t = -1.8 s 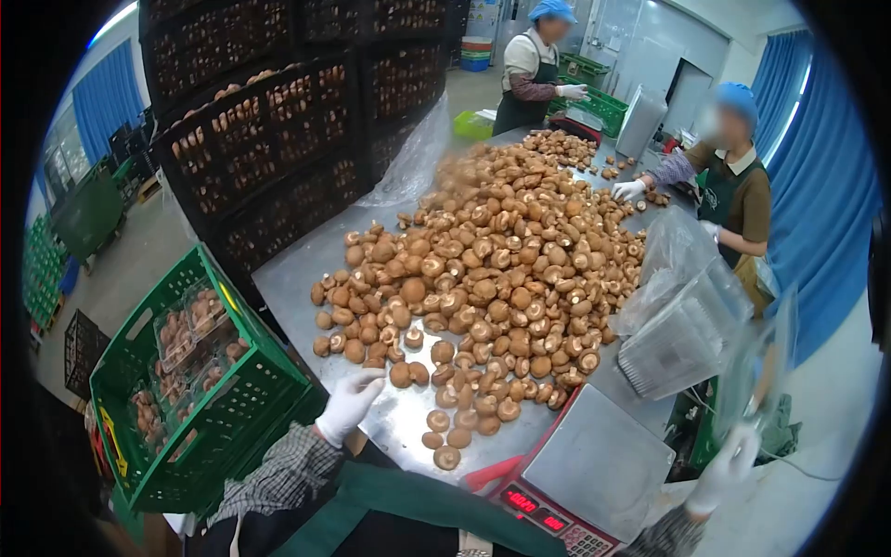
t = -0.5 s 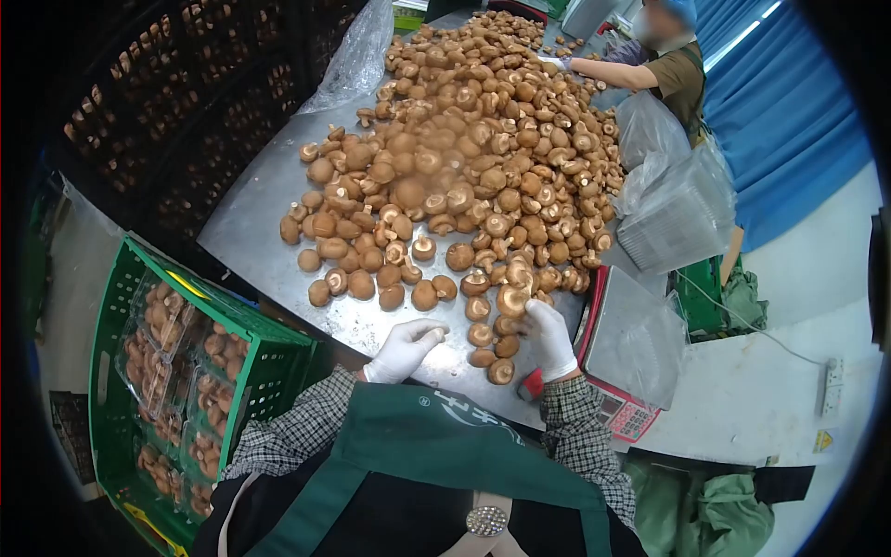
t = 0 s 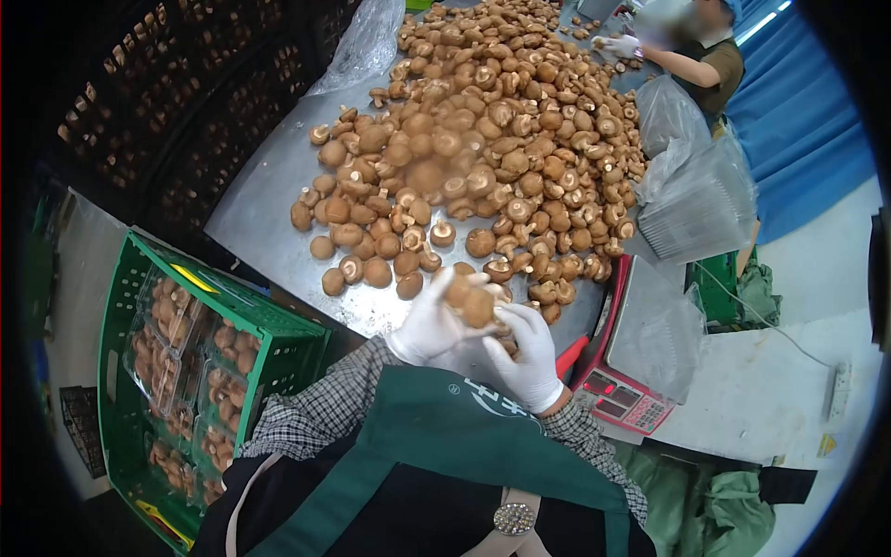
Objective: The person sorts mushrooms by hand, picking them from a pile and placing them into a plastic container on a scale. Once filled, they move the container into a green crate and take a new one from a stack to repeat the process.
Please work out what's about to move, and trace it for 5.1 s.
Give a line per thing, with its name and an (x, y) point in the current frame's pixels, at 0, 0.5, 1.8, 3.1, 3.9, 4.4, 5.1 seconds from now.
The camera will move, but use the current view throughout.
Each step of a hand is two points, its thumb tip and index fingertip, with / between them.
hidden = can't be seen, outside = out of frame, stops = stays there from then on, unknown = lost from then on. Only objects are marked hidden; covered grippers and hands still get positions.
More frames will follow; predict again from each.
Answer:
handful of brown mushrooms: (471, 301) (403, 339) hidden (474, 348) (487, 373) (456, 352) (484, 358)
left hand: (442, 267)/(479, 275) (384, 302)/(415, 315) (459, 305)/(451, 286) (474, 318)/(496, 314) (481, 329)/(505, 344) (460, 324)/(467, 330) (469, 312)/(509, 330)
right hand: (496, 335)/(507, 308) (470, 286)/(464, 257) (563, 338)/(573, 317) (559, 373)/(574, 347) (512, 366)/(515, 341) (528, 342)/(545, 320) (513, 363)/(523, 327)

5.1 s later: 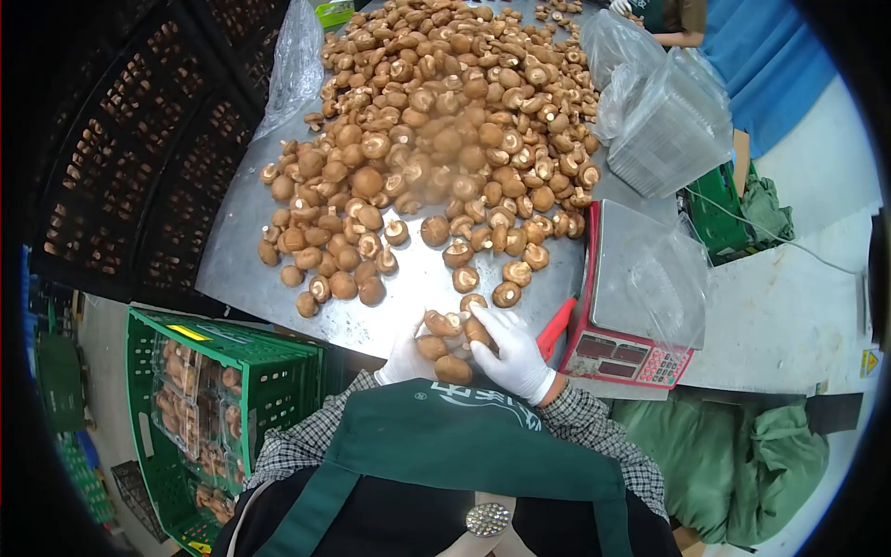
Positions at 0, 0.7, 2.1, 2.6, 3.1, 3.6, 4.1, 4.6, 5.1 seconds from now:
handful of brown mushrooms: (445, 347) (439, 334) (417, 316) (421, 316) (403, 322) (474, 297) (679, 304) (663, 305) (663, 305)
pair of brown mushrooms: hidden hidden (462, 247) (443, 266) (419, 242) (744, 364) hidden hidden hidden
left hand: (419, 304)/(467, 313) (400, 291)/(434, 303) (378, 270)/(426, 274) (384, 267)/(433, 270) (361, 281)/(408, 282) (472, 248)/(509, 277) (698, 314)/(700, 289) (523, 244)/(516, 231) (522, 293)/(513, 281)
right hand: (474, 345)/(475, 307) (504, 241)/(511, 213) (466, 232)/(458, 233) (444, 270)/(442, 256) (419, 260)/(425, 244) (748, 363)/(748, 356) (728, 379)/(729, 372) (651, 452)/(653, 424) (635, 451)/(640, 430)

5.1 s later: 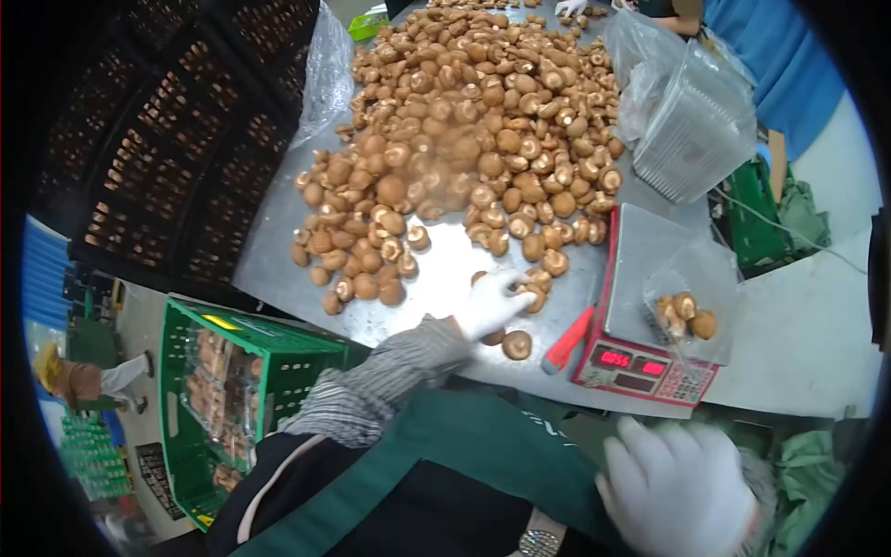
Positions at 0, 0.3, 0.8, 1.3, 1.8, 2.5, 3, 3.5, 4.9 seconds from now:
handful of brown mushrooms: (530, 297) (506, 291) (493, 308) (453, 320) (467, 350) (480, 289) (472, 289) (476, 287) (481, 342)
left hand: (531, 298)/(525, 286) (495, 288)/(508, 272) (473, 308)/(494, 283) (431, 286)/(462, 290) (472, 315)/(503, 320) (486, 300)/(482, 274) (468, 277)/(491, 272) (468, 262)/(495, 265) (481, 320)/(500, 325)
right hand: (608, 469)/(617, 447) (533, 334)/(538, 315) (565, 332)/(567, 329) (518, 356)/(516, 325) (554, 307)/(523, 293) (528, 293)/(532, 284) (541, 297)/(547, 272) (576, 247)/(547, 243) (603, 301)/(620, 264)

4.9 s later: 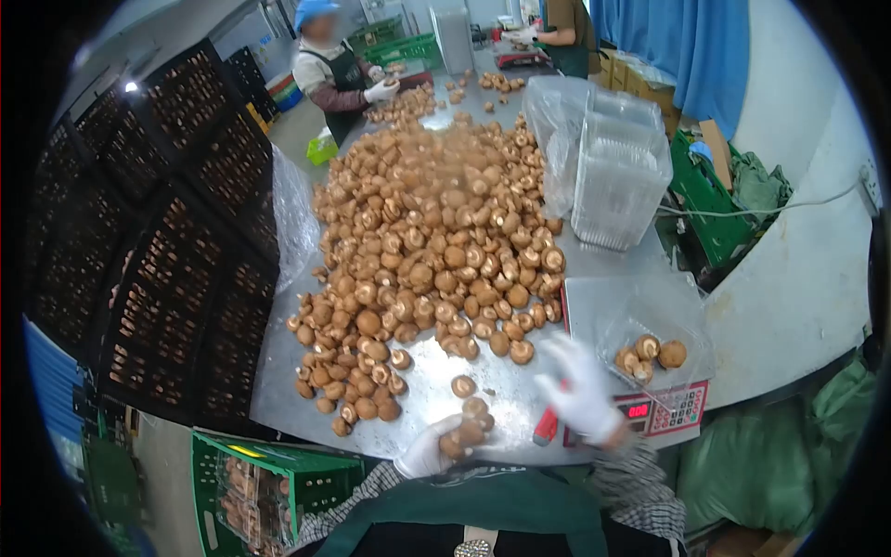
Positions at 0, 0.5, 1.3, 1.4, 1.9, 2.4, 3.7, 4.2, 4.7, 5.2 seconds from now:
handful of brown mushrooms: (464, 436) (437, 435) (445, 442) (445, 448) (457, 468) (421, 453) (419, 419) (415, 432) (478, 439) (526, 441)
small bunch of brown mushrooms: hidden hidden hidden hidden hidden hidden (459, 322) (480, 339) (581, 432) (595, 454)
left hand: (459, 419)/(478, 418) (427, 418)/(443, 414) (426, 421)/(452, 425) (426, 424)/(454, 429) (436, 447)/(469, 440) (394, 439)/(427, 431) (390, 394)/(425, 391) (392, 411)/(425, 408) (472, 421)/(498, 424) (531, 429)/(552, 424)
right hand: (550, 378)/(556, 343) (475, 340)/(473, 320) (481, 393)/(465, 382) (473, 408)/(461, 400) (451, 427)/(451, 406) (453, 397)/(452, 378) (452, 328)/(459, 317) (490, 325)/(475, 326) (596, 420)/(569, 415) (611, 444)/(588, 444)

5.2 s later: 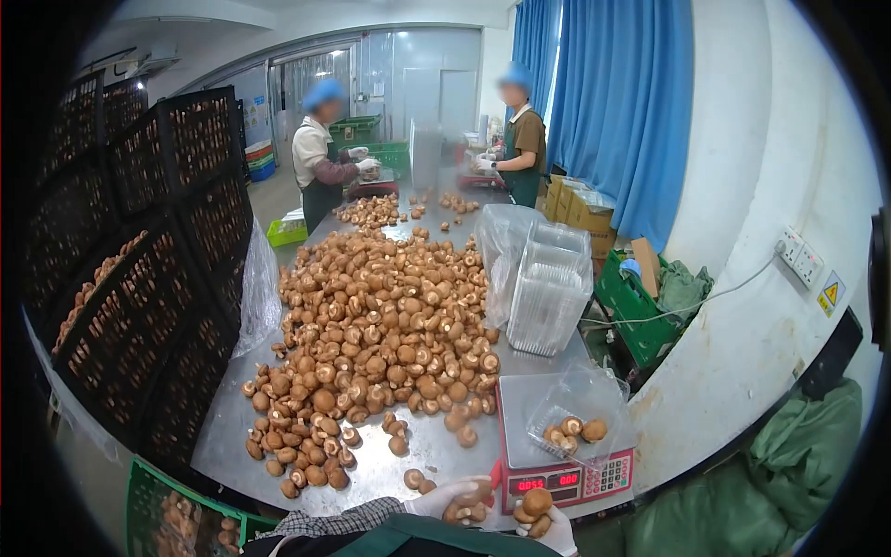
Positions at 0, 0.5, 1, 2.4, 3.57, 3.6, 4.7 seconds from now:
handful of brown mushrooms: (469, 504) (468, 506) (481, 452) (570, 426) stops
small bunch of brown mushrooms: (533, 511) (531, 514) (579, 496) hidden hidden hidden hidden
pair of brown mushrooms: hidden hidden hidden hidden (479, 434) (482, 436) (544, 464)
left hand: (475, 488)/(492, 486) (477, 488)/(490, 487) (496, 441)/(504, 423) (428, 423)/(431, 420) (456, 409)/(488, 417) (459, 410)/(491, 418) (529, 430)/(554, 446)
right hand: (547, 501)/(526, 503) (544, 504)/(524, 506) (597, 486)/(577, 483) (647, 434)/(645, 427) (575, 479)/(572, 466) (564, 479)/(563, 464) (560, 468)/(558, 448)

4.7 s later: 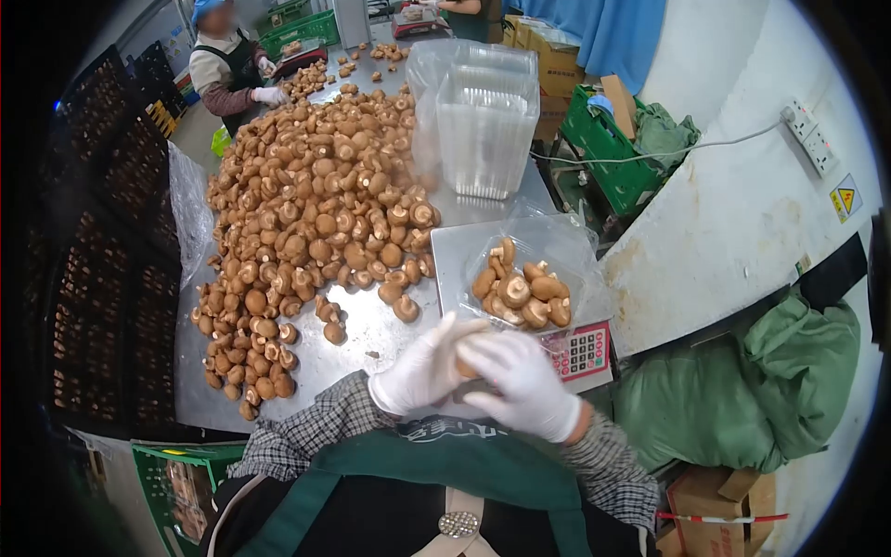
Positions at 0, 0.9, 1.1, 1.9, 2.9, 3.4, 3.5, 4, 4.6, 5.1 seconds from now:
clear plastic clamshell container: (526, 278) (526, 278) (526, 278) (517, 283) (249, 349) outside outside stops
pair of brown mushrooms: (469, 362) (520, 260) (514, 257) hidden hidden hidden hidden hidden hidden hidden
left hand: (446, 310)/(491, 328) (524, 262)/(524, 249) (476, 217)/(477, 208) (461, 277)/(469, 288) (241, 445)/(213, 393) outside outside (161, 549)/(158, 548) (218, 469)/(213, 459) (254, 406)/(246, 398)
right hand: (491, 368)/(484, 341) (639, 324)/(639, 315) (638, 289)/(633, 281) (570, 309)/(558, 282) (330, 431)/(318, 412) (293, 456)/(282, 448) (302, 441)/(293, 434) (465, 130)/(464, 112) (502, 90)/(513, 100) (523, 106)/(526, 111)

